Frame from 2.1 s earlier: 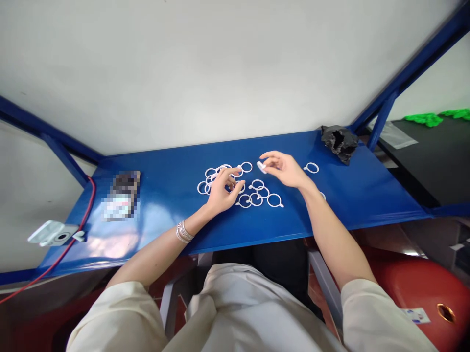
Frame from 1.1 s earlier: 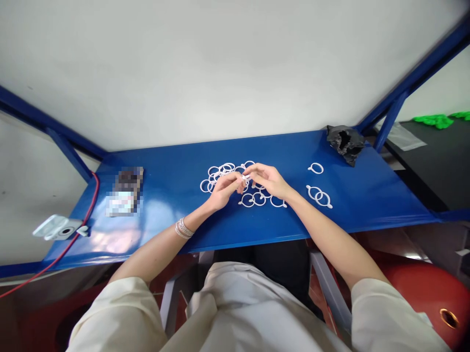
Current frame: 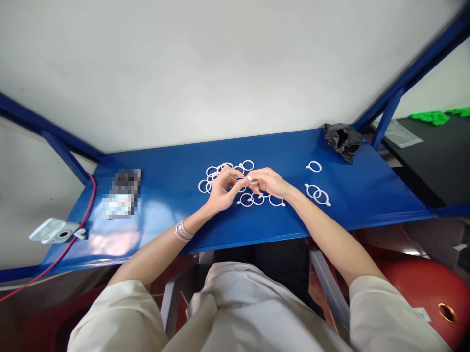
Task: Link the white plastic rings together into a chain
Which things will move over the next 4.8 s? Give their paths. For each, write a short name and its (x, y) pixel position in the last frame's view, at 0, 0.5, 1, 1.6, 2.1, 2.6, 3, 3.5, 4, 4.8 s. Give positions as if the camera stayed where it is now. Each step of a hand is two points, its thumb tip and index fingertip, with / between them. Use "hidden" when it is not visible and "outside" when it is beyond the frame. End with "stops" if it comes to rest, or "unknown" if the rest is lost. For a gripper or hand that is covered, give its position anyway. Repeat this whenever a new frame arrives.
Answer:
white plastic ring: (314, 166) (314, 166) (286, 173) (247, 181) (249, 181) (249, 184) (257, 173) (266, 173) hidden hidden
white plastic ring: (313, 192) (313, 192) (313, 192) (313, 192) (313, 192) (313, 192) (313, 192) (313, 192) (288, 186) (240, 176)
left hand: (245, 181)/(243, 178) (244, 181)/(243, 178) (246, 183)/(245, 180) (250, 185)/(247, 180) (244, 183)/(235, 197) (246, 180)/(243, 178) (243, 177)/(241, 178) (244, 179)/(242, 179) (248, 185)/(246, 183) (246, 180)/(242, 175)
right hand: (246, 175)/(248, 186) (242, 178)/(240, 176) (300, 168)/(300, 158) (249, 179)/(249, 182) (249, 180)/(251, 186) (247, 178)/(248, 185) (253, 164)/(252, 167) (260, 163)/(260, 171) (271, 174)/(269, 175) (243, 179)/(245, 180)

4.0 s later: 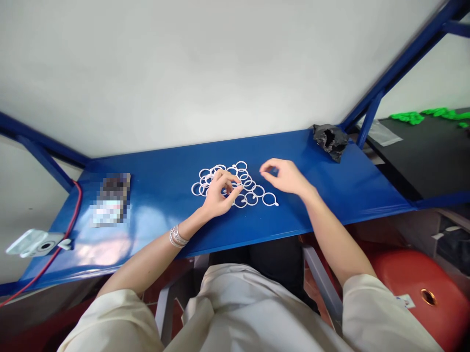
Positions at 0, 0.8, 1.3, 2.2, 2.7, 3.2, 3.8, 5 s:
white plastic ring: (279, 186) (233, 178) (230, 185) (239, 170) (238, 172) (236, 173) hidden hidden
white plastic ring: (311, 195) (311, 195) (311, 195) (311, 195) (311, 195) (311, 195) (283, 185) (230, 184)
left hand: (241, 186)/(240, 184) (239, 181)/(235, 176) (229, 179)/(224, 195) (225, 175)/(226, 173) (228, 178)/(228, 175) (234, 181)/(230, 176) (243, 190)/(240, 183) (229, 174)/(225, 186)
right hand: (264, 174)/(262, 176) (236, 180)/(239, 181) (226, 173)/(239, 186) (233, 160)/(240, 168) (230, 167)/(235, 177) (240, 178)/(232, 170) (280, 189)/(285, 191) (234, 177)/(237, 183)

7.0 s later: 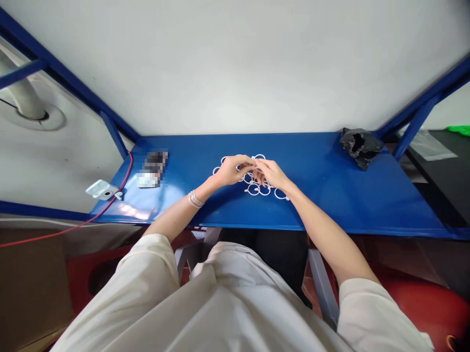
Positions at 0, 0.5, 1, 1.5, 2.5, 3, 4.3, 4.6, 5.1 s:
white plastic ring: (257, 171) (268, 170) hidden hidden hidden hidden hidden hidden hidden
pile of white plastic rings: (249, 176) (249, 176) (249, 176) (250, 173) (301, 168) (299, 167) (309, 169) stops
white plastic ring: hidden hidden hidden hidden hidden (273, 171) (244, 162) (248, 169) (249, 172)
left hand: (256, 168)/(255, 167) (252, 163)/(250, 160) (249, 170)/(247, 155) (248, 185)/(253, 155) (297, 183)/(298, 155) (270, 175)/(274, 173) (243, 159)/(243, 166) (247, 165)/(247, 173) (249, 168)/(241, 176)
right hand: (254, 158)/(254, 170) (265, 159)/(275, 172) (264, 156)/(267, 167) (246, 179)/(250, 157) (309, 175)/(308, 161) (309, 178)/(309, 161) (257, 160)/(260, 163) (248, 155)/(250, 173) (249, 153)/(260, 174)

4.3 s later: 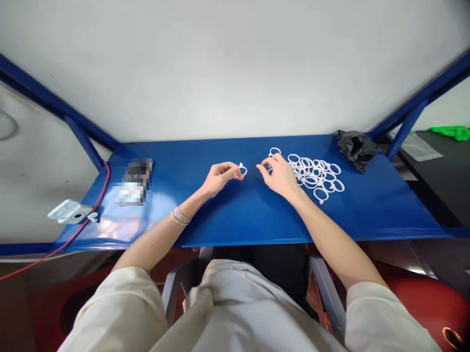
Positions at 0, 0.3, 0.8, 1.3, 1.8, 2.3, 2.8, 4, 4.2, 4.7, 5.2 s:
white plastic ring: (242, 171) (247, 179) (247, 183) (245, 170) (248, 175) (248, 185) (248, 183) (265, 169) (265, 168) (238, 174) (228, 175)
white plastic ring: (275, 152) (275, 152) (275, 152) (275, 152) (275, 152) (275, 152) (275, 152) (275, 152) (275, 152) (275, 152) (256, 162)
left hand: (240, 168)/(240, 175) (246, 175)/(245, 183) (248, 179)/(239, 187) (243, 172)/(243, 169) (246, 175)/(246, 174) (243, 179)/(250, 180) (244, 179)/(246, 177) (247, 182)/(246, 176) (246, 181)/(246, 175) (239, 174)/(237, 174) (241, 176)/(238, 166)
right hand: (255, 168)/(258, 170) (246, 165)/(248, 183) (248, 162)/(259, 183) (247, 170)/(248, 179) (241, 178)/(249, 174) (243, 171)/(241, 189) (242, 171)/(243, 187) (258, 157)/(267, 170) (260, 153)/(266, 171) (246, 168)/(244, 158) (258, 164)/(257, 166)

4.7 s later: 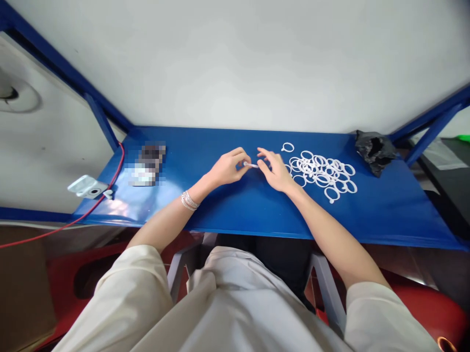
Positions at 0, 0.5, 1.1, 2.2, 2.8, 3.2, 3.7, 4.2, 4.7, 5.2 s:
white plastic ring: (250, 165) (242, 164) (228, 163) stops
white plastic ring: (288, 147) (269, 155) (262, 177) (264, 174) (255, 170) (235, 164) hidden hidden hidden (230, 172)
white plastic ring: hidden hidden hidden hidden (286, 169) (286, 169) (270, 166) (261, 169) (257, 173) (261, 178)
left hand: (251, 165)/(249, 165) (253, 167)/(251, 157) (261, 173)/(252, 184) (256, 161)/(253, 164) (258, 172)/(256, 171) (232, 163)/(236, 163) (239, 179)/(253, 172) (256, 172)/(263, 165) (260, 168)/(256, 164) (262, 167)/(254, 180)
right hand: (259, 160)/(257, 150) (270, 157)/(269, 159) (262, 162)/(269, 176) (260, 167)/(263, 176) (254, 164)/(247, 162) (280, 171)/(279, 172) (264, 164)/(269, 168) (258, 177)/(256, 166) (255, 171)/(255, 171) (256, 172)/(263, 182)

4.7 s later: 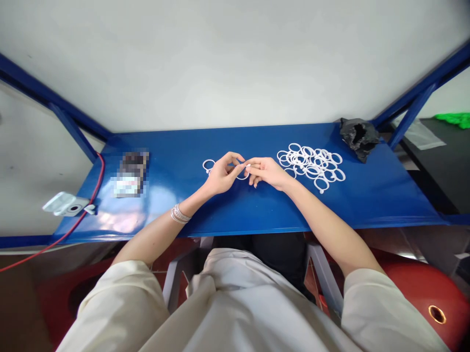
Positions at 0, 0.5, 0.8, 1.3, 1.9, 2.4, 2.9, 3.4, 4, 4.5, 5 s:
white plastic ring: (242, 171) (245, 177) (243, 180) (246, 167) (247, 173) (218, 173) hidden hidden hidden hidden hidden
white plastic ring: (283, 156) (283, 156) (283, 156) (283, 156) (283, 156) (257, 163) (249, 165) (228, 157) hidden hidden hidden
white plastic ring: hidden hidden hidden hidden hidden hidden hidden hidden (283, 152) (248, 161) (243, 167)
left hand: (247, 165)/(243, 162) (248, 165)/(242, 178) (251, 167)/(234, 188) (247, 164)/(241, 171) (248, 170)/(239, 175) (224, 155)/(219, 157) (242, 172)/(242, 163) (227, 164)/(227, 162) (227, 167)/(234, 166) (245, 167)/(242, 158) (250, 170)/(244, 172)
right hand: (241, 169)/(242, 169) (241, 171)/(250, 180) (235, 187)/(248, 192) (240, 170)/(245, 175) (238, 181)/(243, 171) (256, 159)/(265, 172) (245, 162)/(250, 175) (271, 160)/(273, 154) (280, 154)/(278, 143) (249, 160)/(247, 156) (246, 167)/(245, 167)

